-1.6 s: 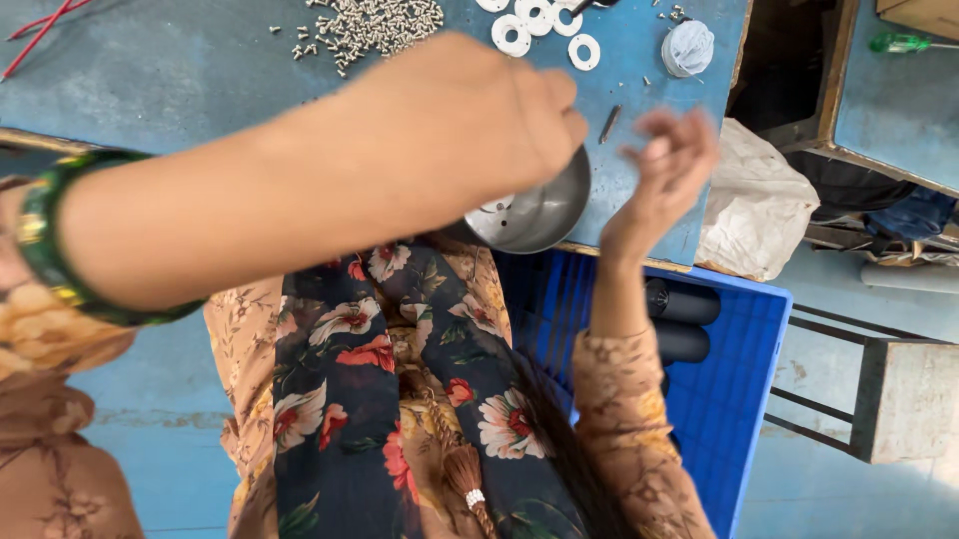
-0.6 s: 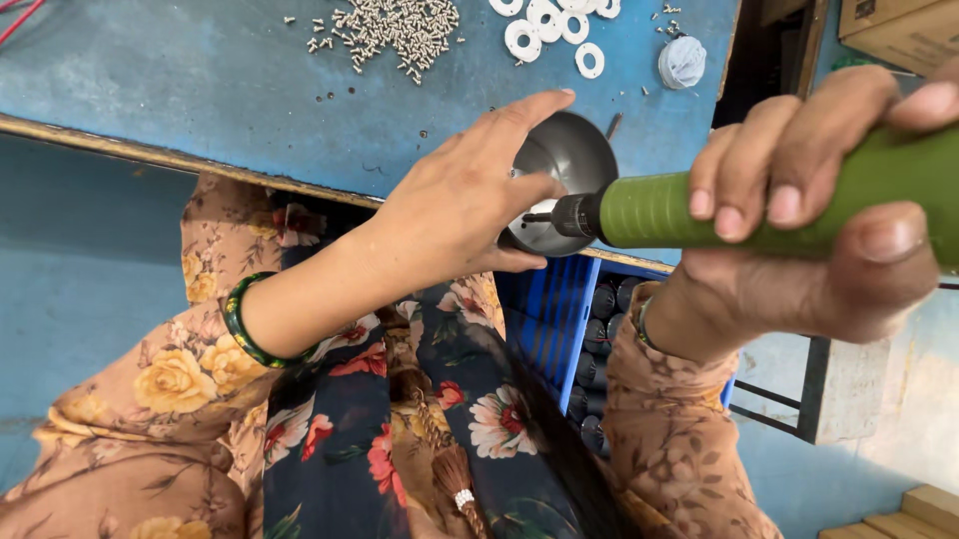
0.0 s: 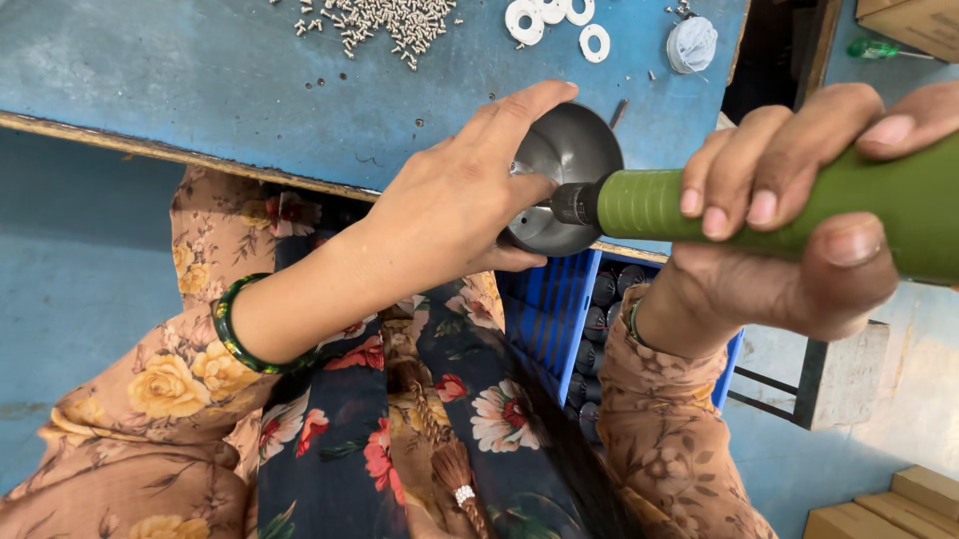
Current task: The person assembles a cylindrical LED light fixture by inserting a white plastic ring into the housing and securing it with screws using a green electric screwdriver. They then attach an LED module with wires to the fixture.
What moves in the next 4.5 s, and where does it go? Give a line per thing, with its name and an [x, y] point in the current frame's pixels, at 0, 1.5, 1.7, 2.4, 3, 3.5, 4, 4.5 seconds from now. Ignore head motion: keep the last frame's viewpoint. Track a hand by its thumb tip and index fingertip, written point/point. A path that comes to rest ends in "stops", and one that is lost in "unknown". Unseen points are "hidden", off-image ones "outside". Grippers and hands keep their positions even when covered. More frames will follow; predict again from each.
black cylindrical lamp housing: [563, 174] [559, 171] [559, 170] [565, 174] [568, 175] [562, 175] [551, 162] [546, 164]
green electric screwdriver: [787, 202] [796, 190] [782, 159] [779, 153] [784, 122] [839, 171] [823, 132] [837, 108]
left hand: [522, 261]/[533, 201] [532, 250]/[556, 151] [533, 252]/[552, 138] [538, 251]/[560, 122] [542, 249]/[559, 113] [552, 248]/[585, 107] [517, 180]/[523, 176] [517, 180]/[522, 176]
right hand: [845, 222]/[889, 133] [905, 198]/[938, 81] [905, 168]/[933, 53] [895, 156]/[916, 50] [819, 80]/[862, 9] outside [794, 112]/[898, 79] [787, 127]/[871, 96]

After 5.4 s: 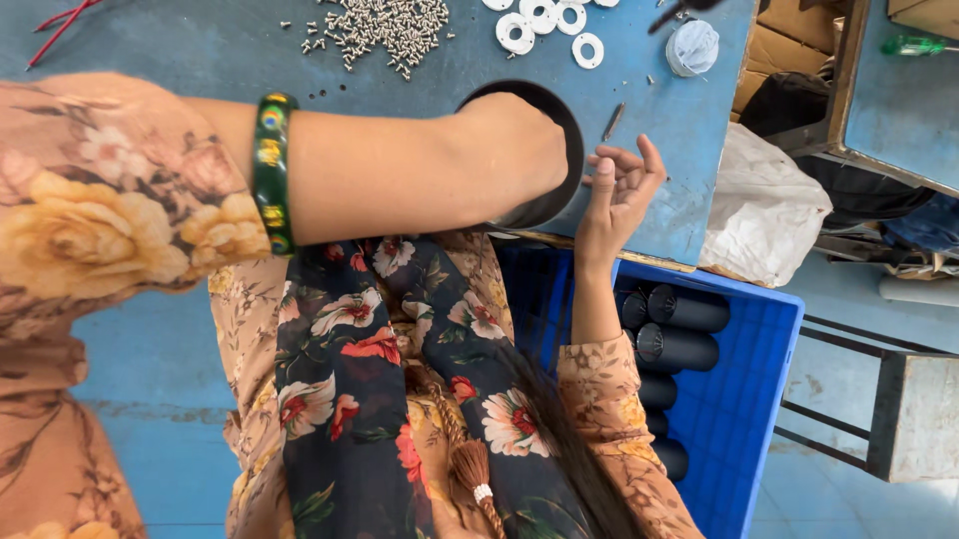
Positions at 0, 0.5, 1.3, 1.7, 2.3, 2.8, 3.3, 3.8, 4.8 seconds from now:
left hand: [498, 177]/[506, 171] [493, 171]/[502, 165] [484, 161]/[493, 155] [482, 171]/[496, 161] [478, 184]/[493, 174] [489, 182]/[504, 171] [493, 184]/[506, 173] [499, 175]/[512, 166] [486, 197]/[501, 179]
right hand: [607, 160]/[640, 138] [602, 160]/[635, 137] [592, 164]/[621, 143] [591, 164]/[613, 143] [584, 162]/[597, 146] [587, 163]/[600, 146] [586, 164]/[599, 148] [584, 166]/[599, 149] [578, 169]/[592, 152]

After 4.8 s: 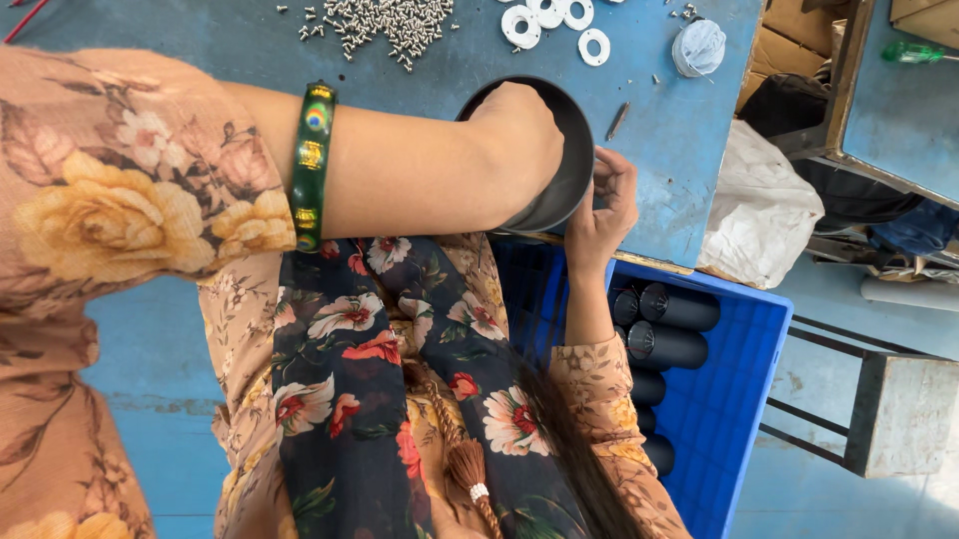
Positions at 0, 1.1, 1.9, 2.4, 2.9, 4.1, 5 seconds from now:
black cylindrical lamp housing: [533, 159] [554, 213] [524, 167] [519, 173] [523, 179] [518, 195] [516, 180]
white plastic ring: hidden hidden [358, 86] [337, 97] stops
left hand: [491, 192]/[506, 174] [549, 180]/[563, 165] [350, 104]/[372, 60] [391, 110]/[394, 54] [477, 250]/[465, 183] [449, 247]/[446, 199] [470, 88]/[504, 129]
right hand: [582, 166]/[596, 150] [588, 168]/[602, 157] [572, 175]/[590, 161] [569, 173]/[588, 159] [560, 174]/[579, 159] stops

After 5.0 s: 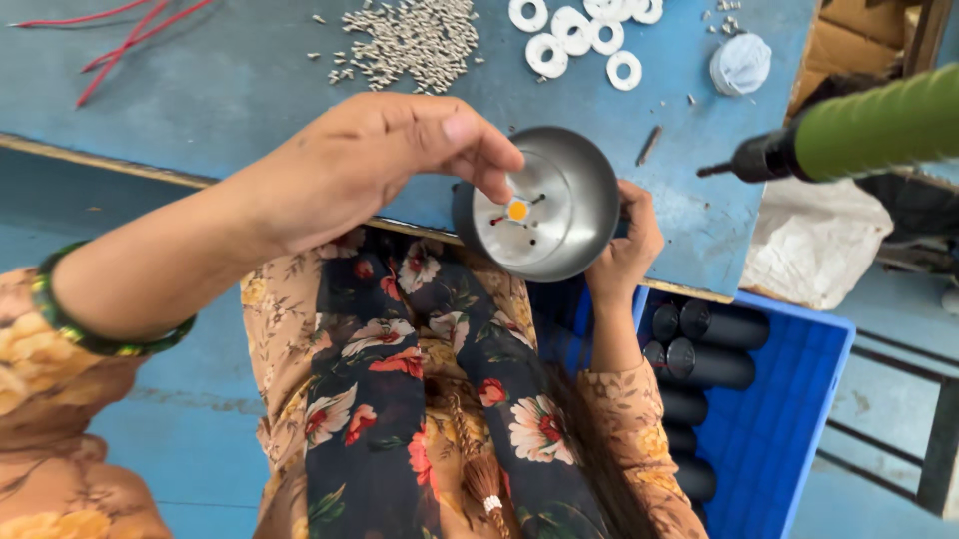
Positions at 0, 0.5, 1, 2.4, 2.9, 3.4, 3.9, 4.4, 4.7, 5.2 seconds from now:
black cylindrical lamp housing: [539, 205] [539, 192] [510, 198] [528, 197] [531, 191] [530, 196] [543, 187] [528, 198] [531, 196] [523, 195]
left hand: [463, 131]/[510, 170] [484, 209]/[474, 199] [482, 278]/[514, 138] [505, 271]/[523, 131] [503, 265]/[522, 128] [491, 261]/[510, 124] [448, 291]/[477, 222] [448, 285]/[471, 240] [489, 232]/[503, 212] [486, 210]/[496, 195]
right hand: [588, 201]/[611, 184] [619, 196]/[632, 181] [512, 249]/[520, 236] [529, 217]/[540, 195] [532, 205]/[535, 190] [570, 261]/[630, 114] [460, 244]/[533, 178] [462, 257]/[522, 192] [459, 255]/[535, 192] [455, 256]/[567, 188]

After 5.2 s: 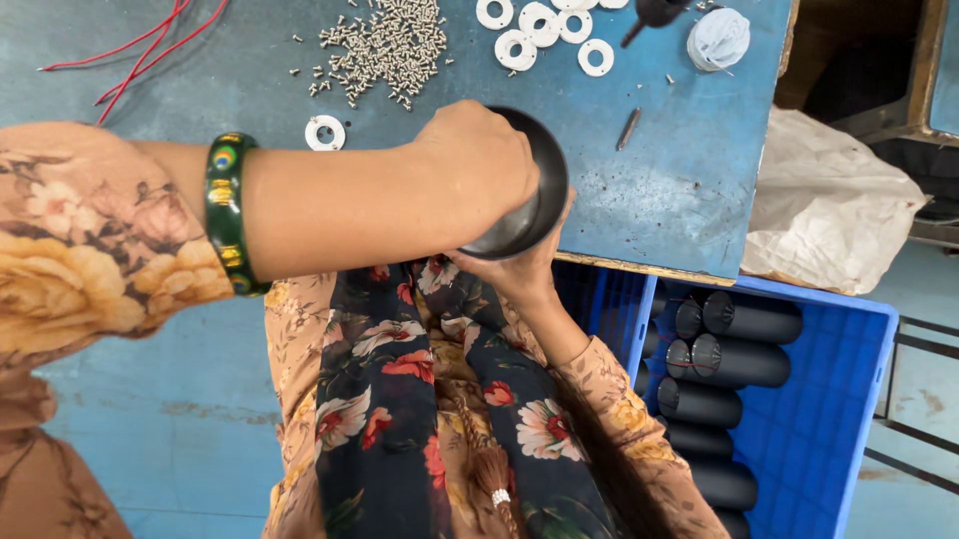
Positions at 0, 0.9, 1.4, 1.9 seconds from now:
left hand: [467, 201]/[478, 187] [462, 200]/[477, 186] [487, 199]/[495, 191] [323, 105]/[306, 85]
right hand: [447, 252]/[550, 175] [448, 246]/[553, 174] [453, 246]/[567, 177] [554, 261]/[607, 196]

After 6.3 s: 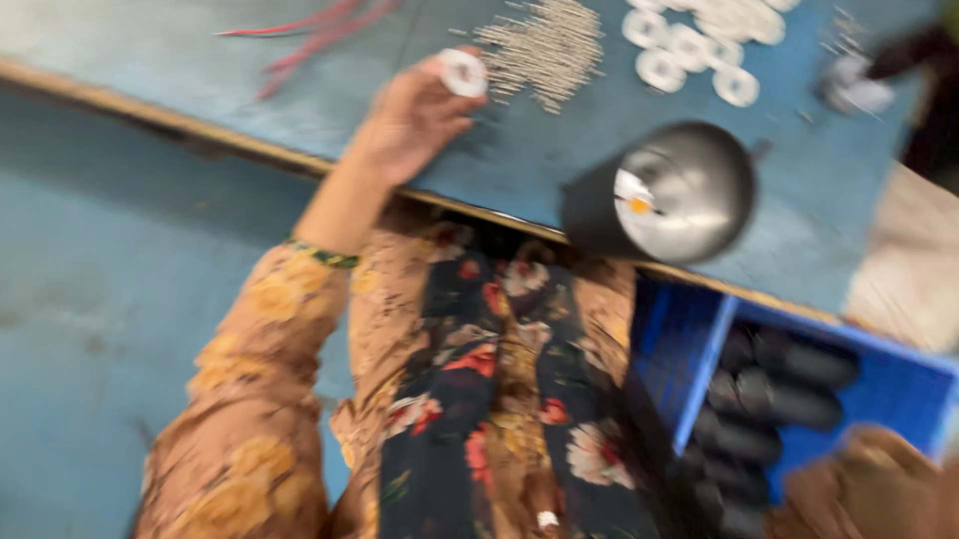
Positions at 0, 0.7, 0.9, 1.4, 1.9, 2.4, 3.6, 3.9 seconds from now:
black cylindrical lamp housing: [662, 195] [640, 212] [634, 217] [640, 219] [639, 220] [647, 221] [656, 226] [655, 227]
white plastic ring: [463, 73] hidden hidden hidden hidden [645, 215] stops
left hand: [440, 58]/[478, 46] [635, 214]/[658, 199] [620, 223]/[644, 210] [618, 224]/[628, 210] [615, 223]/[639, 207] [578, 278]/[616, 229] [599, 230]/[598, 227] [604, 223]/[600, 224]

